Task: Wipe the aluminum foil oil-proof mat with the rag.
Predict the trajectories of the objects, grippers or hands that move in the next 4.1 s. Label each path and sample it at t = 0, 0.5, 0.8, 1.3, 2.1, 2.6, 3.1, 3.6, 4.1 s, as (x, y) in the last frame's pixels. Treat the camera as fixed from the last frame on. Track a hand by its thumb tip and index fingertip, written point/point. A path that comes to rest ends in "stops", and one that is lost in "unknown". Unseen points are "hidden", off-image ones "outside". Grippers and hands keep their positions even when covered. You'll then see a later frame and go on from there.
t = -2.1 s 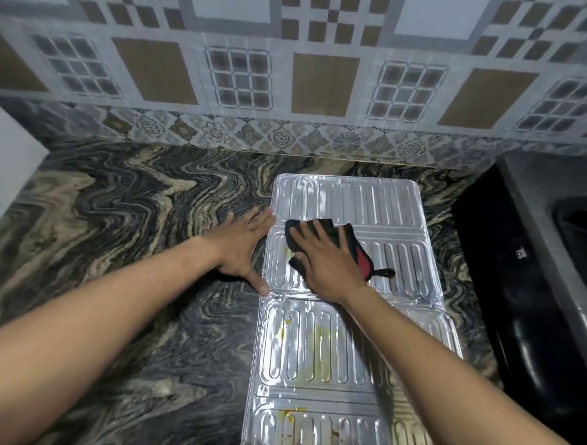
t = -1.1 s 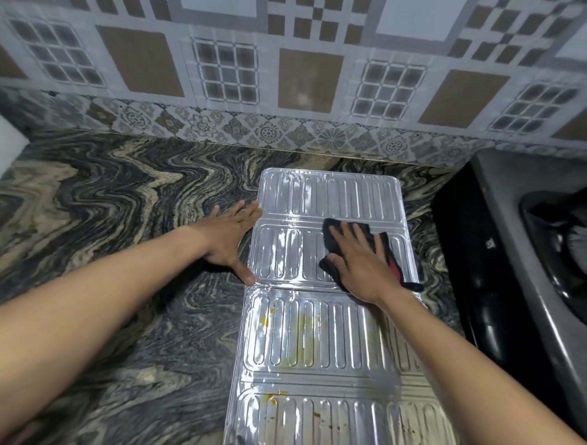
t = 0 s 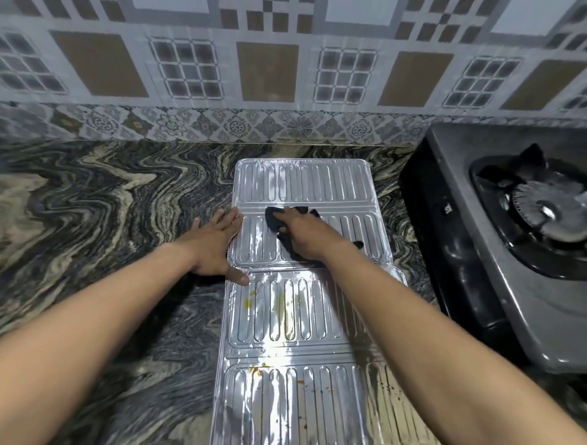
black and red rag: (295, 231) (338, 271) (366, 277) (356, 276) (360, 298) (271, 316) (357, 312) (329, 310) (382, 301)
left hand: (250, 284)/(242, 214) (248, 284)/(241, 214) (249, 281)/(251, 221) (231, 322)/(250, 241) (221, 339)/(240, 247) (219, 340)/(239, 247) (224, 338)/(239, 249) (231, 361)/(238, 271) (232, 360)/(240, 270)
right hand: (290, 230)/(276, 210) (317, 271)/(318, 246) (339, 268)/(350, 242) (324, 266)/(336, 240) (328, 294)/(334, 261) (241, 335)/(231, 300) (325, 311)/(326, 277) (295, 307)/(303, 273) (354, 298)/(360, 267)

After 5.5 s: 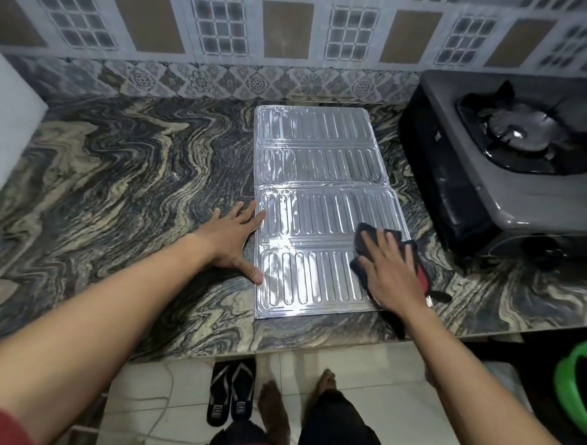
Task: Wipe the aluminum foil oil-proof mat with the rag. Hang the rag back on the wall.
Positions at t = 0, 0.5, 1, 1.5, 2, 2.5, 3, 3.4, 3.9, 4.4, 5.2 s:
black and red rag: (391, 264) (317, 281) (356, 291) (369, 287) (334, 279) (368, 260) (393, 269) (429, 172) (503, 19) outside outside
left hand: (261, 283)/(264, 207) (263, 276)/(265, 209) (263, 276)/(264, 209) (263, 276)/(264, 208) (264, 277)/(264, 208) (297, 253)/(290, 205) (357, 266)/(355, 260) (382, 137)/(384, 119) outside outside outside
right hand: (363, 257)/(366, 231) (287, 288)/(280, 257) (325, 289)/(318, 264) (337, 285)/(336, 254) (302, 282)/(299, 251) (373, 255)/(354, 221) (384, 249)/(386, 237) (448, 161)/(456, 137) outside outside outside

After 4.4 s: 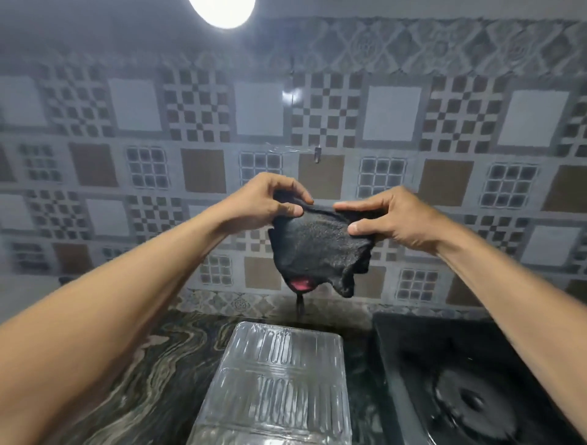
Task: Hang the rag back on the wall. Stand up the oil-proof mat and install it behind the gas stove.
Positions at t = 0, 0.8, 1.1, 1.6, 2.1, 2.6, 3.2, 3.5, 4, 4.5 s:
black and red rag: (318, 246) (312, 169) (316, 179) stops
aluminum foil oil-proof mat: (273, 422) (273, 422) (273, 422) (273, 422) (273, 422) (273, 422) (273, 422) (278, 442) (282, 434) (284, 401)
left hand: (302, 208)/(308, 202) (300, 140)/(302, 142) (306, 167)/(304, 169) (297, 168)/(297, 164) (297, 250)/(268, 227) (208, 422)/(167, 392) outside outside outside (158, 423)/(158, 403)
right hand: (349, 231)/(336, 205) (325, 159)/(335, 159) (334, 170)/(327, 161) (347, 173)/(337, 156) (335, 247)/(337, 214) (268, 370)/(265, 326) (249, 438)/(207, 412) outside/(190, 412) (243, 436)/(207, 393) (245, 343)/(241, 335)

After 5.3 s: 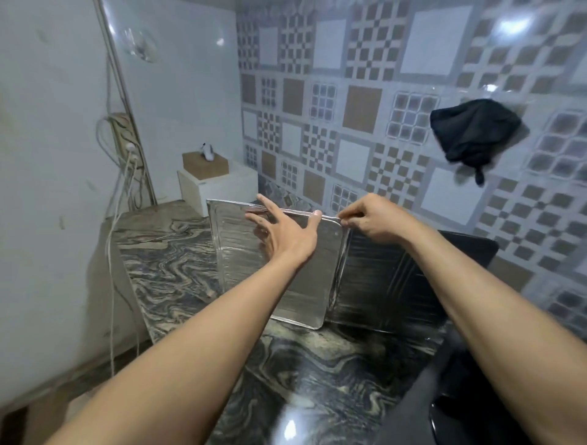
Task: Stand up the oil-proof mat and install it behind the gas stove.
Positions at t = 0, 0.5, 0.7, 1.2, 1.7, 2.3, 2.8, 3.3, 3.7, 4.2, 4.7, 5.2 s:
aluminum foil oil-proof mat: (343, 272) (346, 266) (370, 262) (379, 250) (399, 240) (408, 249) (477, 283) (585, 327) outside outside outside outside
left hand: (318, 211)/(258, 196) (300, 216)/(260, 200) (300, 217)/(302, 209) (299, 216)/(305, 181) (303, 202)/(326, 169) (301, 206)/(326, 180) (348, 227)/(385, 199) (452, 260)/(458, 228) (470, 264)/(480, 234) (496, 278)/(493, 233) (468, 279)/(474, 267) (461, 276)/(499, 236)
right hand: (344, 220)/(335, 216) (359, 221)/(339, 200) (376, 217)/(355, 194) (378, 209)/(368, 180) (409, 200)/(389, 172) (405, 206)/(388, 178) (458, 222)/(442, 198) (547, 270)/(531, 223) outside/(571, 233) (564, 274)/(561, 228) (495, 246)/(483, 224) (478, 266)/(489, 218)

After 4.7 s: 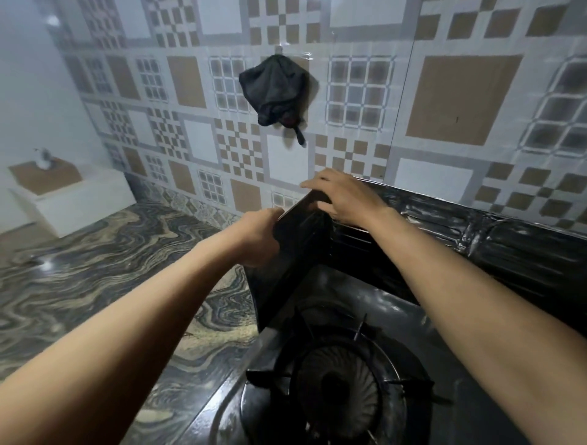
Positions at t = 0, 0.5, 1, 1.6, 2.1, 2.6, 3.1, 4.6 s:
aluminum foil oil-proof mat: (445, 257) (446, 248) (452, 254) (450, 250) (474, 254) (448, 251) (460, 261) (467, 262)
left hand: (278, 244)/(286, 230) (272, 243)/(300, 194) (268, 248)/(291, 187) (276, 244)/(288, 197) (302, 229)/(310, 185) (306, 219)/(317, 177) (316, 222)/(329, 169) (456, 249)/(472, 213)
right hand: (316, 203)/(304, 185) (310, 226)/(309, 177) (304, 237)/(311, 171) (306, 235)/(308, 167) (412, 234)/(396, 208) (421, 232)/(394, 202) (472, 251)/(456, 216) (526, 275)/(513, 234)

